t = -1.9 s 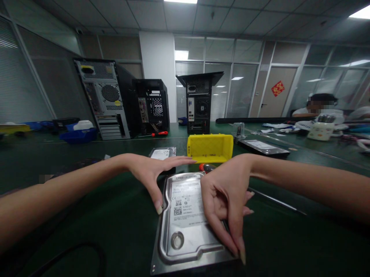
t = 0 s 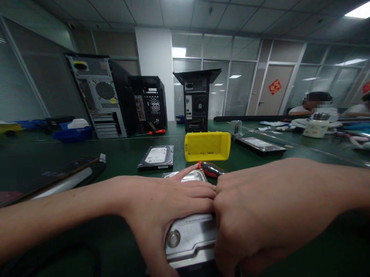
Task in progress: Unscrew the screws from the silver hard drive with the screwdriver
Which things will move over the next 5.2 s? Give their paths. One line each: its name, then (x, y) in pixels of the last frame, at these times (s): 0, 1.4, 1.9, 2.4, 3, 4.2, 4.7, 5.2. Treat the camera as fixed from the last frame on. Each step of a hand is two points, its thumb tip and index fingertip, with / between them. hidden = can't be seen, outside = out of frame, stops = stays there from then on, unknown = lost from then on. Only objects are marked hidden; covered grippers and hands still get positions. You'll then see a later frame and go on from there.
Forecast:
silver hard drive: (188, 219) (182, 206) (179, 202) stops
small metal screw: hidden hidden (198, 198) (189, 175) (193, 193) hidden hidden hidden
left hand: outside/(228, 229) (171, 255)/(207, 211) (190, 240)/(209, 198) (196, 190)/(189, 178) (203, 210)/(183, 194) (196, 199)/(183, 196) (196, 200)/(183, 199) (195, 197)/(184, 198)
right hand: outside (226, 248)/(210, 252) (210, 201)/(198, 201) (200, 174)/(185, 172) (204, 197)/(190, 197) unknown

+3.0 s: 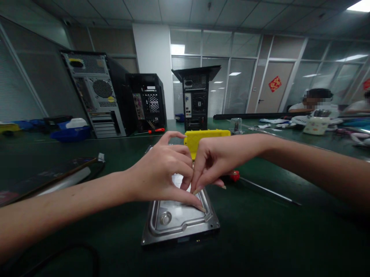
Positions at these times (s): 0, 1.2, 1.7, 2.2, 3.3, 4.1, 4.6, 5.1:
left hand: (203, 209)/(182, 193) (196, 198)/(183, 195) (195, 199)/(182, 198) (195, 196)/(183, 197) (193, 193)/(182, 196) (197, 189)/(185, 192) (194, 186)/(181, 189) (192, 185)/(181, 190)

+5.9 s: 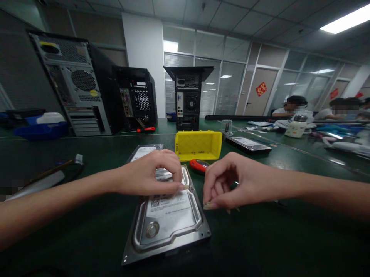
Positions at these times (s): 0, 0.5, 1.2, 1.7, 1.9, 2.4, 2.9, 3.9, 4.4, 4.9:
small metal screw: (206, 206) (201, 232) (207, 228) (202, 235) (203, 236) (204, 237) (203, 234) hidden hidden hidden
left hand: (185, 191)/(173, 195) (181, 188)/(169, 194) (182, 189)/(170, 194) (182, 189)/(171, 194) (182, 188)/(172, 193) (183, 189)/(172, 193) (182, 190)/(171, 194) (187, 207)/(189, 198) (189, 273)/(208, 226) (192, 265)/(207, 227)
right hand: (211, 216)/(198, 207) (209, 233)/(197, 228) (218, 230)/(196, 223) (224, 246)/(201, 237) (222, 240)/(204, 235) (222, 254)/(198, 236) (215, 235)/(198, 231) (237, 237)/(215, 234) (236, 233)/(212, 234) (239, 232)/(213, 234)

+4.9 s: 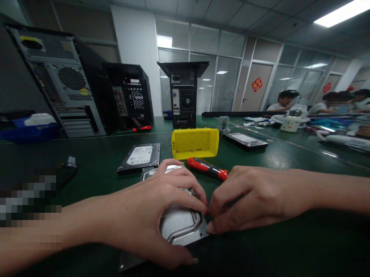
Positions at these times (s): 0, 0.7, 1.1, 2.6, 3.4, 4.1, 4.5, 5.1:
red and black screwdriver: (210, 169) (210, 169) (210, 169) (216, 132) (223, 98) (228, 95) (231, 93) (229, 95)
left hand: (189, 268)/(204, 227) (191, 266)/(202, 230) (194, 268)/(204, 234) (194, 267)/(213, 229) (197, 266)/(210, 233) (200, 261)/(210, 231) (218, 252)/(214, 236) (220, 249)/(213, 240)
right hand: (236, 231)/(210, 235) (233, 234)/(208, 234) (233, 234)/(207, 234) (223, 134)/(207, 134) (225, 117)/(203, 99) (230, 128)/(205, 101) (230, 120)/(207, 95) (229, 125)/(201, 95)

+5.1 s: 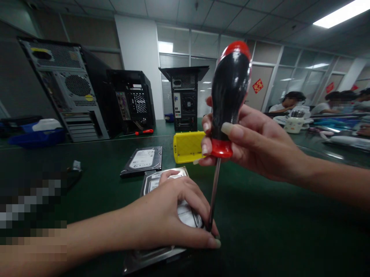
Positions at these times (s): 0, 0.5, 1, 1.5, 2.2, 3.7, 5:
red and black screwdriver: (228, 105) (230, 104) (231, 102) (231, 99) (231, 89) (241, 88) (240, 94)
left hand: (223, 255)/(216, 245) (217, 249)/(211, 239) (222, 254)/(209, 249) (228, 254)/(216, 246) (222, 260)/(222, 240) (214, 250)/(218, 241) (207, 241)/(215, 243)
right hand: (229, 132)/(202, 103) (229, 127)/(204, 103) (229, 130)/(204, 101) (230, 135)/(202, 100) (227, 131)/(203, 101) (236, 127)/(213, 96) (237, 131)/(213, 99)

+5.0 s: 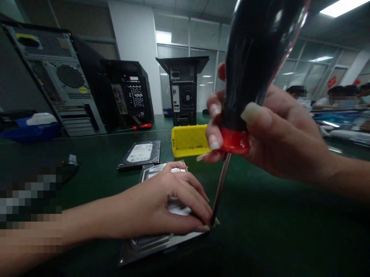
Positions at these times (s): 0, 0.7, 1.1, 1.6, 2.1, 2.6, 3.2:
red and black screwdriver: (251, 69) hidden (252, 73) (259, 78) (262, 84) (262, 87) (260, 89)
left hand: (208, 235)/(216, 237) (213, 236)/(219, 239) (211, 226)/(215, 236) (208, 229)/(215, 238) (210, 233)/(216, 238) (207, 227)/(214, 231) (207, 231)/(216, 238)
right hand: (246, 114)/(218, 77) (247, 119)/(223, 78) (247, 110)/(225, 76) (245, 121)/(223, 81) (254, 125)/(230, 84) (260, 126)/(234, 85) (270, 119)/(237, 94)

